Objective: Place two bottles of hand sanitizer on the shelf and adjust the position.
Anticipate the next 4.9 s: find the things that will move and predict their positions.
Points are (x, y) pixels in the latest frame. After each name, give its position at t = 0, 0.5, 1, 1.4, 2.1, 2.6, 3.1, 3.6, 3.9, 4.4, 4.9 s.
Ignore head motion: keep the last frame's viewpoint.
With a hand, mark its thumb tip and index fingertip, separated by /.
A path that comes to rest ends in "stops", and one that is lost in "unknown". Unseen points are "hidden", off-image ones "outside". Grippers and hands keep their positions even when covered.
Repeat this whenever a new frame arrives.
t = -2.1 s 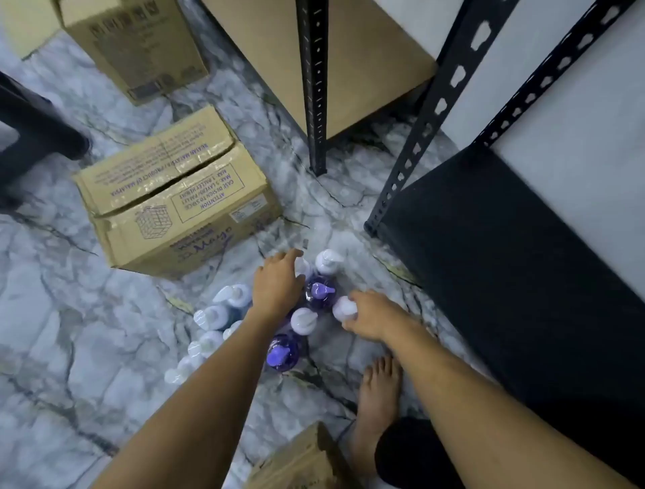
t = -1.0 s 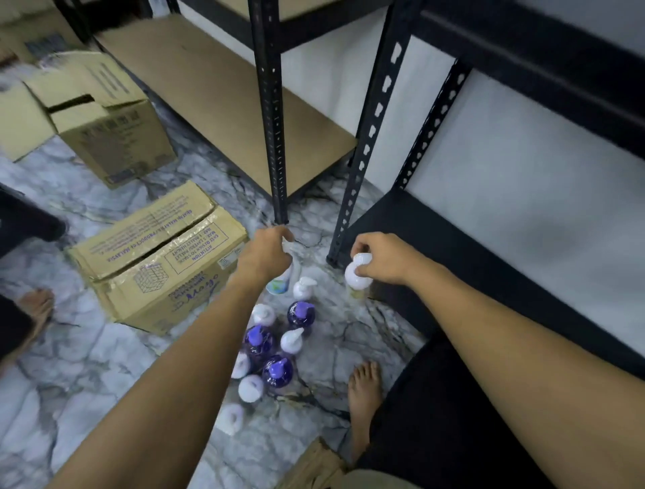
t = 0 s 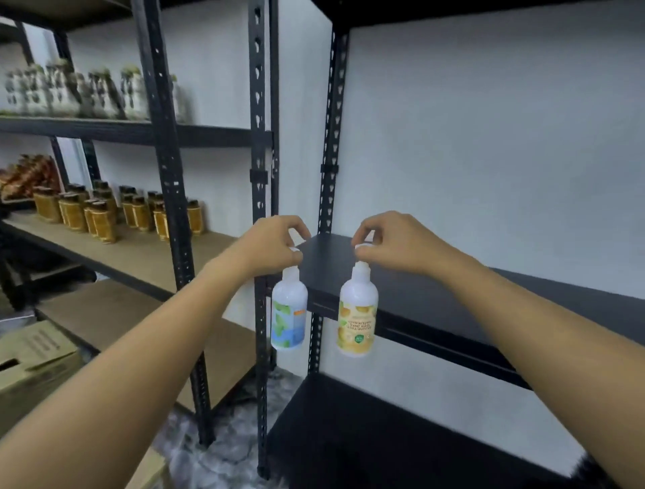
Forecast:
blue-label pump bottle: (289, 314) (347, 241) (362, 223) (364, 223) (362, 225) (365, 223) (355, 227) (365, 230) (366, 232) stops
yellow-label pump bottle: (358, 317) (418, 247) (417, 234) (409, 235) (432, 240) stops
left hand: (299, 253)/(310, 240) (353, 187)/(363, 177) (369, 181)/(378, 173) (371, 183)/(380, 177) (369, 187)/(379, 180) (372, 185)/(383, 179) (362, 190)/(373, 184) (370, 192)/(382, 184) (373, 193)/(381, 185) (371, 243)/(350, 214) (377, 246)/(364, 214)
right hand: (359, 252)/(355, 253) (420, 191)/(417, 191) (419, 193)/(418, 192) (413, 196)/(412, 196) (436, 200)/(434, 199) (421, 198)/(423, 184) (372, 264)/(379, 251) (379, 270)/(386, 257) (381, 270)/(388, 257) (427, 248)/(436, 241) (421, 256)/(449, 236)

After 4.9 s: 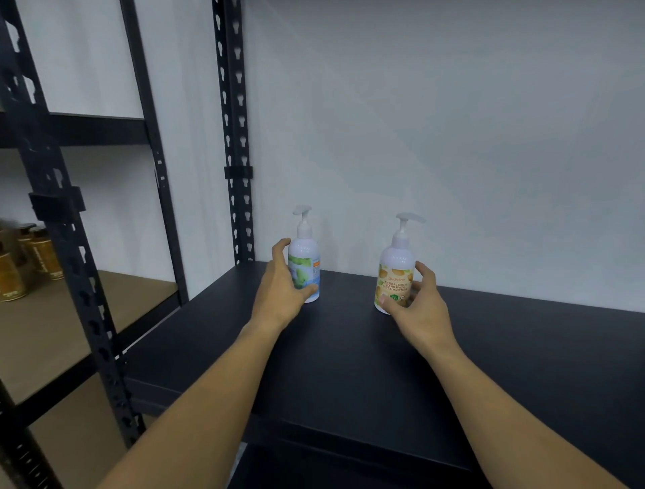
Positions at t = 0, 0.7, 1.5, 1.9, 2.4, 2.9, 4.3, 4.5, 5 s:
left hand: (316, 286)/(292, 241) (320, 290)/(295, 244) (319, 290)/(292, 244) (319, 292)/(285, 252) (286, 369)/(276, 342) outside outside outside outside
right hand: (380, 298)/(414, 262) (384, 297)/(407, 264) (386, 296)/(408, 262) (387, 302)/(424, 273) (345, 365)/(364, 338) outside outside outside outside

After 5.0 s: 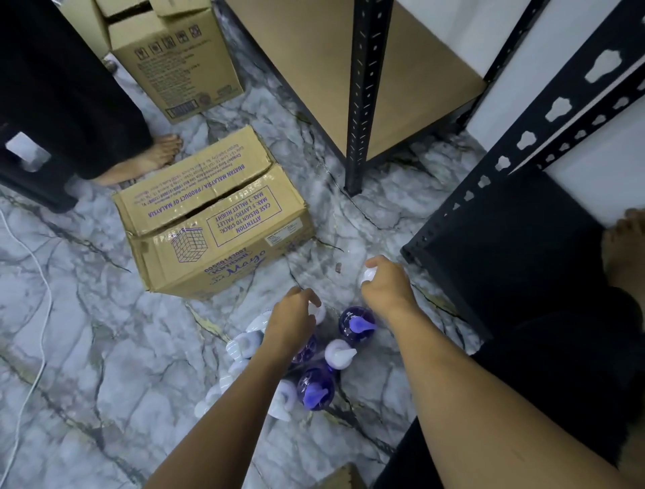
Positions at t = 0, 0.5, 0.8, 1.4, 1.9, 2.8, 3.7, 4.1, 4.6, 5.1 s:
yellow-label pump bottle: (315, 312) (321, 267) (327, 256) hidden hidden hidden hidden hidden hidden hidden
yellow-label pump bottle: (369, 276) (397, 266) (480, 247) hidden hidden hidden hidden hidden hidden hidden
left hand: (306, 313)/(317, 303) (314, 274)/(324, 257) (319, 231)/(334, 211) unknown
right hand: (371, 282)/(368, 261) (415, 253)/(402, 223) (531, 174)/(506, 100) unknown

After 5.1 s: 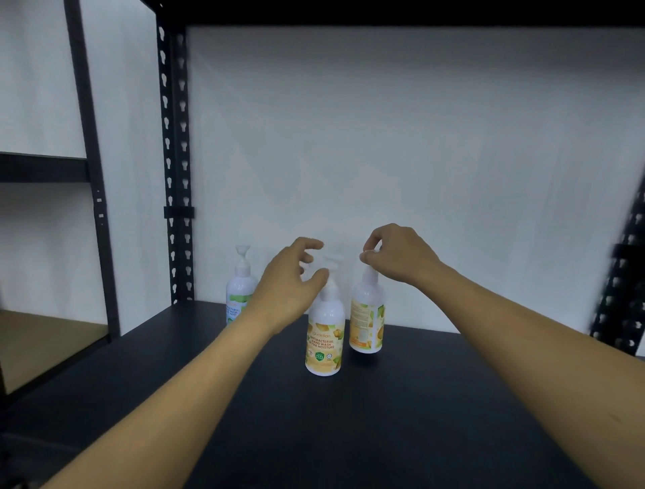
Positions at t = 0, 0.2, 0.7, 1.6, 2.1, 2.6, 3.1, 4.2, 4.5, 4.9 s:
left hand: (324, 267)/(322, 242) (307, 318)/(297, 293) (310, 380)/(291, 348) (309, 381)/(291, 349) (311, 383)/(292, 350) (310, 383)/(292, 350) (310, 382)/(292, 350) (358, 353)/(317, 293) (341, 355)/(316, 295) (331, 354)/(308, 302)
right hand: (365, 252)/(368, 253) (366, 254)/(365, 255) (360, 253)/(370, 247) (356, 343)/(370, 305) (358, 344)/(369, 304) (356, 343)/(370, 297) (354, 343)/(376, 292) (375, 357)/(389, 337) (369, 359)/(387, 336) (369, 361)/(387, 337)

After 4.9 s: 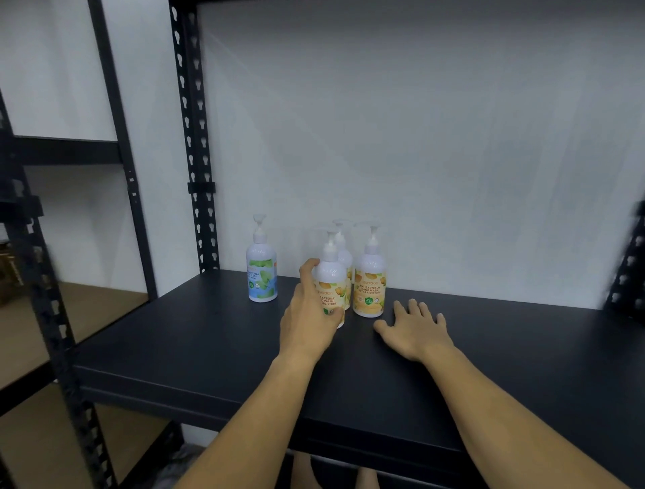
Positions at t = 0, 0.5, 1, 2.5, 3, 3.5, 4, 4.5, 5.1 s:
left hand: (341, 310)/(319, 262) (341, 309)/(318, 262) (341, 308)/(320, 263) outside outside outside outside outside outside
right hand: (379, 318)/(397, 299) (378, 319)/(397, 299) (379, 319)/(397, 299) outside outside outside outside outside outside

